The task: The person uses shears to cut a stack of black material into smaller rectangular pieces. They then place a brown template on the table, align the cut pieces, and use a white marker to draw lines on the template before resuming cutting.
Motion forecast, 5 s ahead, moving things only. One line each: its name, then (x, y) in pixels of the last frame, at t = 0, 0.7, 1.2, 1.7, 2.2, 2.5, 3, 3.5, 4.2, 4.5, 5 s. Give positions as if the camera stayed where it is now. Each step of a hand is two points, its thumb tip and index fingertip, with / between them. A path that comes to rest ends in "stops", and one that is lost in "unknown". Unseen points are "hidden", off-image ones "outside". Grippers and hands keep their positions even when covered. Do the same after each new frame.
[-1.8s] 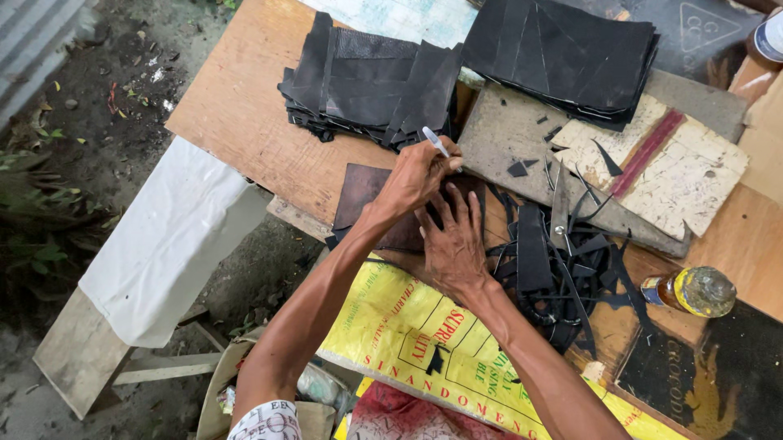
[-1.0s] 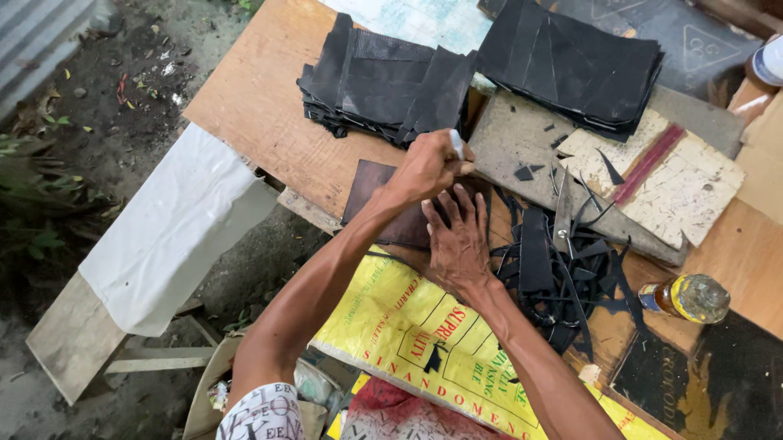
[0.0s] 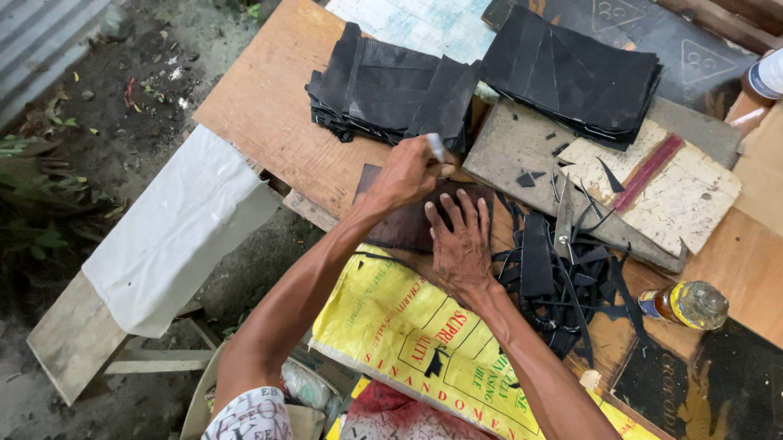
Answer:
white marker pen: (436, 148) (447, 144) (440, 156) (373, 146) (359, 180) (365, 185) (382, 161) (305, 135) (304, 148) (317, 155) (317, 155)
brown rectangular template: (412, 218) (412, 218) (412, 218) (412, 218) (418, 212) (421, 208) (446, 221) (587, 187) (633, 192) (640, 192) (640, 192)
left hand: (444, 168)/(445, 162) (467, 160)/(464, 158) (452, 172)/(450, 167) (361, 172)/(361, 160) (370, 209)/(352, 195) (375, 206)/(358, 191) (410, 196)/(406, 180) (305, 157)/(302, 151) (317, 162)/(299, 156) (380, 223)/(344, 200) (416, 235)/(386, 210)
right hand: (432, 233)/(428, 205) (430, 239)/(425, 201) (435, 232)/(428, 200) (439, 232)/(433, 205) (458, 245)/(456, 221) (458, 246)/(457, 219) (491, 233)/(502, 197) (618, 208)/(635, 193) (670, 227)/(694, 213) (609, 304)/(605, 289) (596, 317)/(599, 307)

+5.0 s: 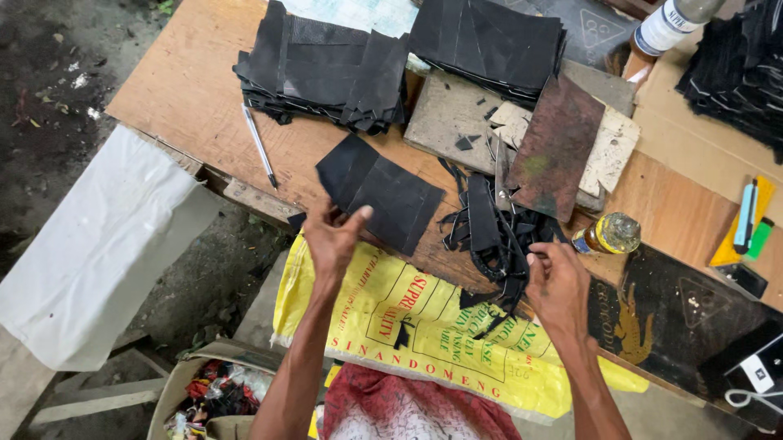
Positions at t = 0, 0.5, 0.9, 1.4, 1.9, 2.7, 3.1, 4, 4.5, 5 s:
black patched leather piece: (380, 194) (369, 206) (375, 206) (370, 195) (357, 169) (357, 163) (356, 164) (371, 166) stops
black-handled shears: (503, 196) (503, 196) (492, 197) (489, 207) (522, 203) (521, 236) (469, 273) (461, 265) (465, 263) (465, 260)
left hand: (366, 209)/(334, 190) (357, 228)/(353, 207) (370, 243)/(368, 206) (364, 243)/(370, 202) (357, 228)/(363, 191) (354, 220)/(367, 191) (354, 222)/(367, 190) (365, 225)/(373, 186) (368, 225)/(381, 201) (369, 224)/(385, 206)
right hand: (532, 258)/(534, 249) (519, 262)/(522, 247) (502, 270)/(526, 231) (507, 272)/(523, 228) (521, 252)/(542, 212) (477, 288)/(490, 280) (440, 311)/(455, 306) (433, 296)/(447, 300) (448, 295)/(452, 296) (453, 296)/(454, 299)

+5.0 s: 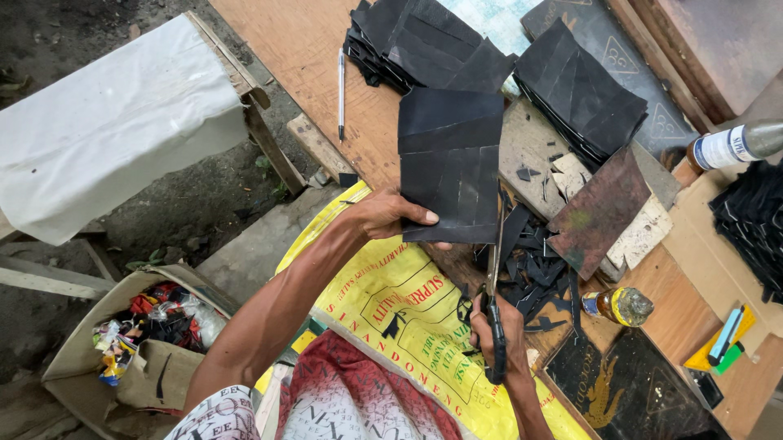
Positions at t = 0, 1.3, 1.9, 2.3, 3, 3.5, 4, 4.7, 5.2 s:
black patched leather piece: (449, 165) (453, 174) (456, 185) (456, 184) (456, 184) (457, 184) (460, 197) stops
left hand: (434, 216)/(447, 206) (436, 219)/(447, 205) (441, 228)/(452, 213) (441, 227)/(453, 212) (441, 227)/(453, 212) (442, 227)/(453, 214) (442, 238)/(452, 225) stops

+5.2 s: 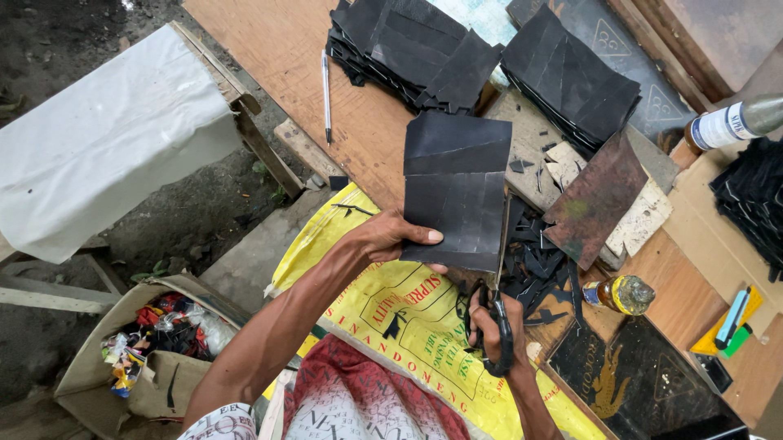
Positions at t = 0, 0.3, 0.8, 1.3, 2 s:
black patched leather piece: (455, 191) (455, 192) (458, 201) (434, 187) (425, 192)
black-handled shears: (495, 281) (495, 282) (498, 285) (522, 271) (542, 286)
left hand: (437, 235)/(450, 221) (436, 235)/(447, 220) (437, 244)/(449, 233) (436, 229)/(449, 224) (500, 266)/(479, 250)
right hand: (477, 308)/(473, 313) (475, 308)/(471, 313) (477, 304)/(472, 310) (491, 294)/(513, 314) (521, 312)/(561, 306)

